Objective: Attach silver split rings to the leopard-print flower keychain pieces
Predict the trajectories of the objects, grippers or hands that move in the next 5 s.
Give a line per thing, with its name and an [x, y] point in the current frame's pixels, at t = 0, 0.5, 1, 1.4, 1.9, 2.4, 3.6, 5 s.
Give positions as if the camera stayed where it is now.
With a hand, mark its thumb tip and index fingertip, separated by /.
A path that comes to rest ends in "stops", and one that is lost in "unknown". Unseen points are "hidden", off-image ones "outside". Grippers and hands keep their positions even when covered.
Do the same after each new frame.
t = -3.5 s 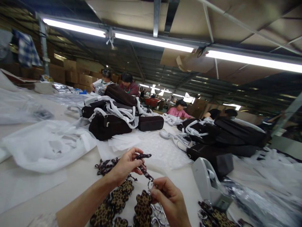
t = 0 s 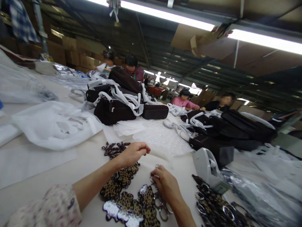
silver split ring: hidden [155, 178] [158, 168] [157, 166] [158, 167] [159, 165] [159, 168] [160, 167]
left hand: [145, 152]/[150, 154] [146, 160]/[151, 163] [154, 176]/[157, 173] [159, 168]/[156, 172] [161, 168]/[158, 172] [159, 163]/[156, 166] [161, 167]/[156, 170] [161, 161]/[155, 170]
right hand: [156, 176]/[151, 176] [159, 175]/[153, 176] [159, 166]/[157, 168] [157, 170]/[157, 161] [157, 172]/[159, 165] [161, 165]/[158, 169] [161, 171]/[159, 166] [162, 171]/[161, 162]

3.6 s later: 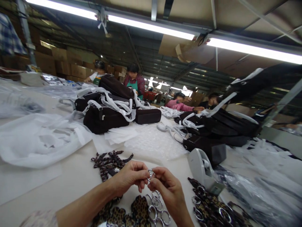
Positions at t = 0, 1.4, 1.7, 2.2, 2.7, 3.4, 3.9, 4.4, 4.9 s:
silver split ring: [151, 176] [150, 175] [151, 178] [151, 177] [148, 181] [148, 176] [150, 176] [149, 182] [155, 183]
left hand: [152, 175]/[148, 179] [151, 168]/[146, 178] [152, 171]/[146, 179] [153, 174]/[149, 179] [150, 179]/[144, 182] [148, 174]/[142, 177] [148, 176]/[146, 178] [149, 183]/[146, 188] [129, 164]/[133, 169]
right hand: [152, 179]/[151, 174] [152, 179]/[152, 169] [148, 184]/[147, 171] [149, 184]/[150, 173] [147, 187]/[144, 182] [146, 181]/[145, 184] [149, 180]/[150, 172] [148, 192]/[148, 187] [152, 187]/[154, 180]

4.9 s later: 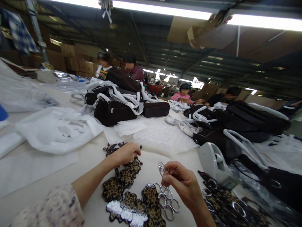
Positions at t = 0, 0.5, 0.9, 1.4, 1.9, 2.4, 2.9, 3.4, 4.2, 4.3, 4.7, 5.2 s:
silver split ring: [164, 173] [159, 175] [156, 176] [156, 176] [160, 168] [163, 166] [163, 166] [162, 167] [162, 168] [162, 169] [161, 167] [221, 159]
leopard-print flower piece: [134, 165] [135, 166] [142, 162] [146, 164] [147, 174] [160, 178] [156, 176] [156, 176] [156, 180] [156, 181] [155, 179] [210, 181]
knotted leopard-print cord: hidden hidden hidden hidden hidden [131, 155] [139, 151] [139, 184] stops
knotted leopard-print cord: hidden hidden hidden hidden hidden hidden hidden [135, 157] [153, 161] [154, 162] [154, 164] [203, 175]
left hand: [138, 155]/[141, 159] [134, 168]/[139, 169] [144, 170]/[147, 167] [150, 172]/[153, 168] [149, 173]/[154, 168] [131, 154]/[134, 155] [138, 134]/[135, 134] [135, 161]/[134, 160] [152, 163]/[157, 165] [153, 164]/[158, 166] [149, 165]/[161, 169] [148, 150]/[153, 150]
right hand: [162, 176]/[164, 170] [157, 180]/[159, 174] [154, 180]/[156, 175] [153, 179]/[156, 174] [158, 170]/[160, 167] [163, 169]/[164, 166] [163, 168]/[164, 166] [164, 170]/[164, 167] [160, 171]/[163, 169] [161, 171]/[162, 169] [160, 169]/[161, 168] [220, 159]/[228, 156]

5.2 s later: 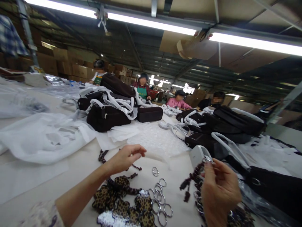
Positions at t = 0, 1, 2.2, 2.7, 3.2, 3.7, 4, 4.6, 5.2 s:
silver split ring: hidden [152, 170] [152, 171] [153, 167] [152, 177] [151, 178] [152, 174] [151, 171] [151, 178]
left hand: [141, 155]/[146, 155] [145, 175]/[149, 178] [152, 171]/[149, 179] [152, 169]/[150, 170] [153, 179]/[148, 180] [150, 182]/[145, 180] [151, 174]/[147, 173] [150, 168]/[149, 172] [150, 173]/[148, 175]
right hand: [206, 161]/[214, 158] [155, 165]/[155, 169] [154, 172]/[152, 171] [152, 171]/[152, 169] [152, 185]/[151, 175] [149, 189]/[149, 183] [150, 178]/[150, 173] [149, 180]/[149, 167] [151, 183]/[150, 183]

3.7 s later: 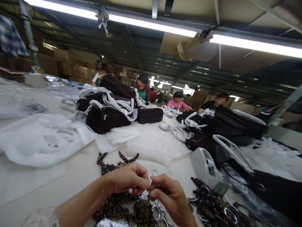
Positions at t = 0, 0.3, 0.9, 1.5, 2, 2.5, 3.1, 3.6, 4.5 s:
silver split ring: [151, 184] [153, 180] [152, 176] [152, 183] [162, 177] [163, 176] [162, 178] [160, 179] [148, 193]
leopard-print flower piece: hidden hidden hidden hidden hidden hidden hidden [134, 206] [136, 179]
left hand: [150, 188]/[145, 186] [152, 179]/[148, 179] [151, 172]/[150, 177] [151, 178]/[148, 180] [134, 163]/[137, 168] [141, 185]/[144, 191] outside [142, 202]/[142, 197] [139, 175]/[133, 169]
right hand: [150, 195]/[149, 189] [150, 183]/[151, 178] [150, 186]/[149, 171] [151, 188]/[151, 189] [161, 179]/[162, 177] [163, 178]/[165, 177] [161, 181]/[162, 179] [159, 182]/[161, 180] [147, 198]/[149, 192]

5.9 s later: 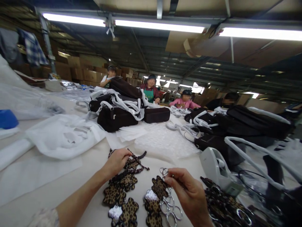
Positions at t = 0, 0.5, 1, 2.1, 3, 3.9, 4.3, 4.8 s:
silver split ring: [166, 175] [159, 178] [156, 181] [154, 185] [155, 185] [199, 163] hidden hidden
leopard-print flower piece: [159, 187] [153, 196] [152, 202] [151, 203] [151, 198] [194, 208] [192, 204] [190, 198]
knotted leopard-print cord: [131, 168] [142, 167] [149, 179] [150, 180] [150, 180] [195, 181] [187, 180] [187, 180]
silver split ring: hidden hidden hidden hidden hidden [166, 189] [165, 190] [159, 175]
left hand: [131, 155]/[135, 158] [137, 171]/[142, 170] [145, 188]/[161, 187] [149, 183]/[155, 189] [149, 180]/[156, 179] [140, 163]/[144, 159] [135, 158]/[139, 159] [146, 180]/[151, 182]
right hand: [166, 178]/[167, 176] [158, 182]/[160, 182] [155, 186]/[157, 184] [153, 188]/[156, 186] [155, 188]/[157, 185] [200, 164]/[203, 159] [168, 192]/[161, 188] [161, 174]/[163, 173]

